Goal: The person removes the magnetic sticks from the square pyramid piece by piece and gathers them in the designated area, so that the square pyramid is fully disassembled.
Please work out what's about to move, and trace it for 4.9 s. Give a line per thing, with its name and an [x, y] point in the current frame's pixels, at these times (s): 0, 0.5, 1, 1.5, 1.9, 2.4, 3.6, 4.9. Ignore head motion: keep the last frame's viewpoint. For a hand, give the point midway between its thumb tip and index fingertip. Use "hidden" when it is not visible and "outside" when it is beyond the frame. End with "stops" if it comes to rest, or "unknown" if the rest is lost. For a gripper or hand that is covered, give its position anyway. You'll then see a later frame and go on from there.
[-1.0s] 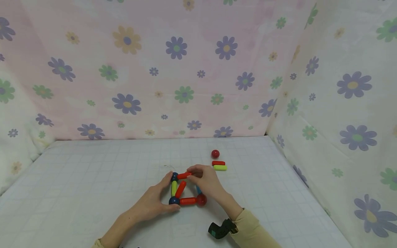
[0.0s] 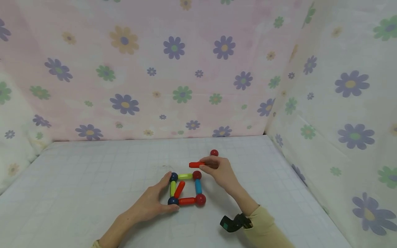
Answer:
red magnetic stick: [197, 165] [212, 161] [218, 161] [220, 164] [222, 167] [222, 170] stops
right hand: [203, 165] [219, 162] [226, 162] [229, 164] [231, 167] [230, 169] [229, 171] [230, 165]

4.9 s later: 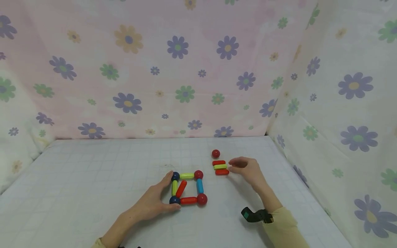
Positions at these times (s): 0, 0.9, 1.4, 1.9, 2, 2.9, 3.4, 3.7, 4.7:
red magnetic stick: [181, 189] [181, 189] [181, 189] [181, 189] [182, 189] [184, 189] [184, 190] [184, 190] [198, 177]
right hand: [232, 165] [194, 173] [185, 184] [184, 187] [184, 187] [186, 189] [187, 189] [187, 190] [201, 176]

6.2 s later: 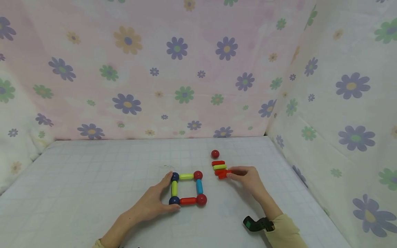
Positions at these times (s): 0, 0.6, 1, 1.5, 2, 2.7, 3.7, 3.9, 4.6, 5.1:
right hand: [232, 172] [232, 177] [232, 177] [232, 177] [222, 164] [199, 174] [196, 176] [196, 176] [199, 173] [199, 172]

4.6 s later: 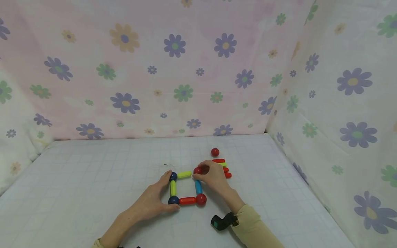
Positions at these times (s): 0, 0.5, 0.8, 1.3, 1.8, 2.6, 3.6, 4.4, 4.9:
red magnetic ball: [198, 172] [198, 170] [198, 163] [194, 151] [192, 152] stops
right hand: [199, 172] [199, 170] [200, 164] [196, 152] [194, 152] [194, 152] [203, 159] [203, 180] [199, 186]

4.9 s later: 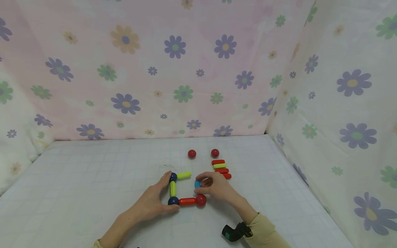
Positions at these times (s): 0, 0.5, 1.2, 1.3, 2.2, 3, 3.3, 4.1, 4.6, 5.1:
light blue magnetic stick: [198, 187] [199, 186] [205, 184] [205, 184] [213, 188] [214, 189] [217, 186] [232, 179] stops
right hand: [199, 186] [199, 185] [202, 187] [204, 187] [210, 193] [209, 193] [213, 189] [234, 180] stops

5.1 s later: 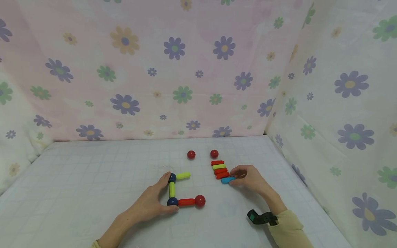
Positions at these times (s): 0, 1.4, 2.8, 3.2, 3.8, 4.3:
red magnetic ball: [200, 200] [200, 199] [203, 195] [203, 182] [193, 167] [181, 159]
right hand: [234, 179] [198, 201] [203, 196] [204, 183] [194, 167] [184, 158]

